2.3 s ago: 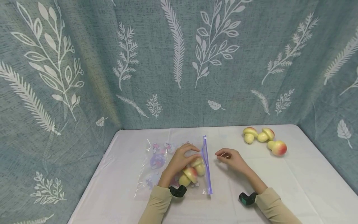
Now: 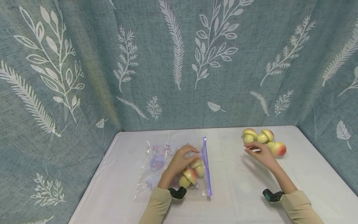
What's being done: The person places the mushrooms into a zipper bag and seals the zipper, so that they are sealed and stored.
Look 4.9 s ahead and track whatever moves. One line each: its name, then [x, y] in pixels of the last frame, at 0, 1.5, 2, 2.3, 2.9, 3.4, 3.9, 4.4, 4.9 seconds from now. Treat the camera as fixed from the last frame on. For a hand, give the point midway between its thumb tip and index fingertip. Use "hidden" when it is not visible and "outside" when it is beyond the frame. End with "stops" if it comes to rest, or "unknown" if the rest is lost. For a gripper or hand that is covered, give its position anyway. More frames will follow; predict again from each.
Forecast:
right hand: [236, 146] [250, 142] [256, 140] [261, 140] [266, 141] [268, 142] stops

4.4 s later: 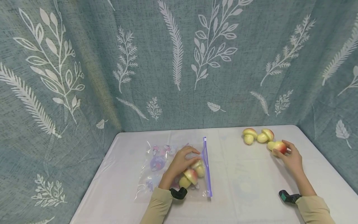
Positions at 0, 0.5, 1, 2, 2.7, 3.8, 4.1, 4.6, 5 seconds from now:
yellow and red toy mushroom: [278, 147] [277, 148] [276, 147] [267, 144] [261, 144] [251, 142] [248, 142] [243, 144] [241, 144]
right hand: [269, 144] [269, 144] [268, 143] [259, 141] [253, 140] [243, 140] [240, 140] [235, 140] [233, 141]

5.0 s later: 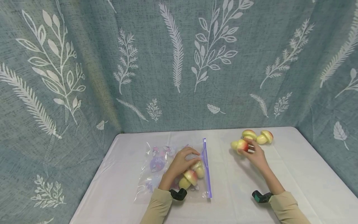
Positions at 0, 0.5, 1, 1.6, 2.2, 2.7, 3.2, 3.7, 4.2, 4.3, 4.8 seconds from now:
yellow and red toy mushroom: [241, 146] [236, 148] [233, 149] [227, 152] [224, 154] [221, 158] [218, 161] [216, 164] [213, 166] [213, 166] [211, 167]
right hand: [232, 143] [229, 144] [225, 146] [220, 149] [217, 152] [215, 155] [212, 158] [209, 161] [207, 163] stops

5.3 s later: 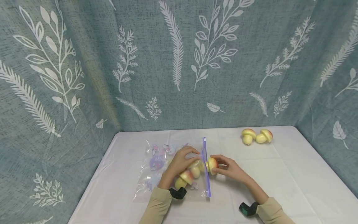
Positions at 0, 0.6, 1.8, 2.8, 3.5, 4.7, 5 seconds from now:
yellow and red toy mushroom: [209, 166] [207, 165] [204, 165] [199, 170] [195, 175] stops
yellow and red toy mushroom: [184, 179] [183, 180] [181, 180] [178, 181] stops
yellow and red toy mushroom: [194, 169] [193, 170] [190, 170] [187, 170] stops

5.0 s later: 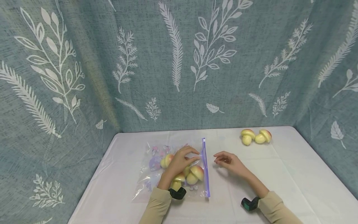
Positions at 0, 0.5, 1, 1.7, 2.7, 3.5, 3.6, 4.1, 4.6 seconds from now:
right hand: [208, 158] [215, 153] [220, 150] [223, 144] [232, 138] [236, 133] [237, 133] [238, 131] [237, 129]

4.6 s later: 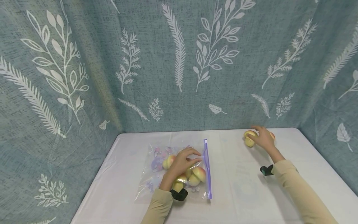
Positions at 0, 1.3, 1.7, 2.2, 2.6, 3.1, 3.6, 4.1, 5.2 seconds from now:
right hand: [240, 130] [239, 131] [240, 132] [239, 133] [238, 134] [238, 133] [238, 132] [236, 132] [234, 135]

